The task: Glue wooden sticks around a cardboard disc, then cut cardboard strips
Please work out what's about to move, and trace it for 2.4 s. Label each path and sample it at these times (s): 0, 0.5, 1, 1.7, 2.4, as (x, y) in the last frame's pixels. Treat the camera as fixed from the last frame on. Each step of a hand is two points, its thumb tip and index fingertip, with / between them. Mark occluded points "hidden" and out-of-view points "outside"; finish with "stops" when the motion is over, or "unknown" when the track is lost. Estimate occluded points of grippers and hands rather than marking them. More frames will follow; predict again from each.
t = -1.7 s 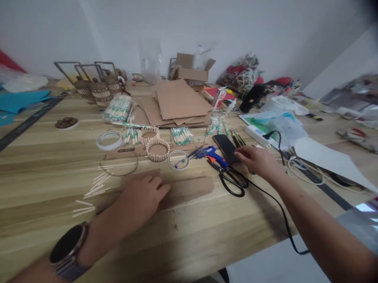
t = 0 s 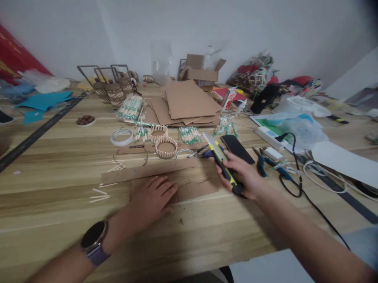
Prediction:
yellow and black utility knife: (223, 164) (209, 186) (196, 191) (173, 197) (180, 207)
wide cardboard piece with torn edge: (176, 191) (168, 193) (160, 193) stops
left hand: (171, 206)/(176, 188) (159, 205)/(166, 193) (158, 176)/(164, 168) (164, 176)/(170, 182) (174, 188)/(178, 196)
right hand: (222, 160)/(222, 159) (208, 192)/(198, 177) (188, 200)/(190, 196) (177, 205)/(172, 204) (180, 216)/(180, 217)

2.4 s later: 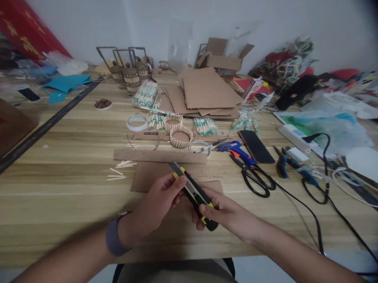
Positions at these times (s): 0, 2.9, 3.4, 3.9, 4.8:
yellow and black utility knife: (195, 196) (196, 181) (196, 181) (196, 181) (186, 189)
wide cardboard piece with torn edge: (176, 180) (176, 180) (176, 180) (176, 180) (168, 181)
left hand: (191, 176)/(192, 185) (176, 182)/(179, 175) (176, 181)/(179, 175) (176, 178)/(179, 175) (174, 169)/(173, 157)

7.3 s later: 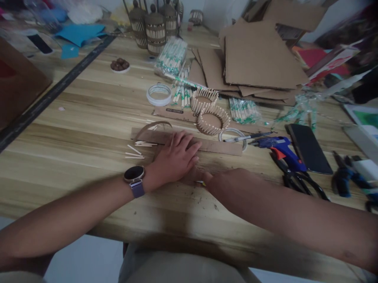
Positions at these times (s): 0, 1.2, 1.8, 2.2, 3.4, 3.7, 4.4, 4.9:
yellow and black utility knife: (204, 184) (215, 187) (217, 188) (209, 185) (229, 193) (230, 194) (243, 201) (252, 203)
left hand: (196, 157)/(198, 145) (197, 157)/(199, 144) (197, 157)/(200, 141) (205, 165)/(210, 145) stops
right hand: (229, 187)/(206, 183) (237, 187)/(220, 187) (239, 187)/(222, 187) (235, 186)/(211, 179) (258, 196)/(228, 186) (256, 196)/(231, 189) (269, 200)/(238, 190) (275, 205)/(246, 194)

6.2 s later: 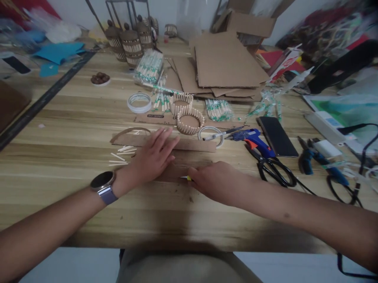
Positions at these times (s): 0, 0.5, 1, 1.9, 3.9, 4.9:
yellow and black utility knife: (191, 178) (186, 179) (206, 183) (240, 190) (183, 186) (195, 186)
wide cardboard piece with torn edge: (174, 169) (170, 171) (172, 174) (180, 175) (195, 175) (191, 178)
left hand: (174, 156)/(179, 140) (171, 163)/(176, 158) (166, 181)/(177, 169) (166, 179)/(177, 170) (189, 171)/(197, 166) (187, 170)/(197, 168)

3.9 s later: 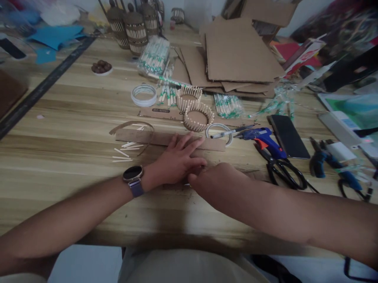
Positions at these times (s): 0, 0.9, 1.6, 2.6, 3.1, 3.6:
yellow and black utility knife: (190, 185) (202, 185) (234, 181) (182, 185) (180, 184) hidden
wide cardboard piece with torn edge: (201, 174) (197, 177) (209, 177) (209, 175) (225, 174) (194, 179)
right hand: (205, 183)/(197, 184) (222, 180)/(209, 182) (229, 178)/(222, 175) (199, 181)/(190, 181) (197, 188)/(192, 188) unknown

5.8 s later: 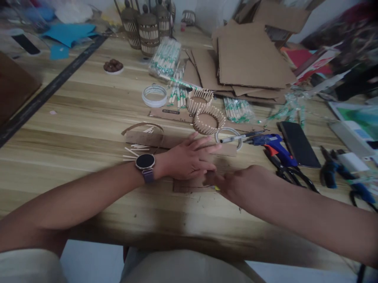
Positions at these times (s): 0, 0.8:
wide cardboard piece with torn edge: (209, 181) (233, 179)

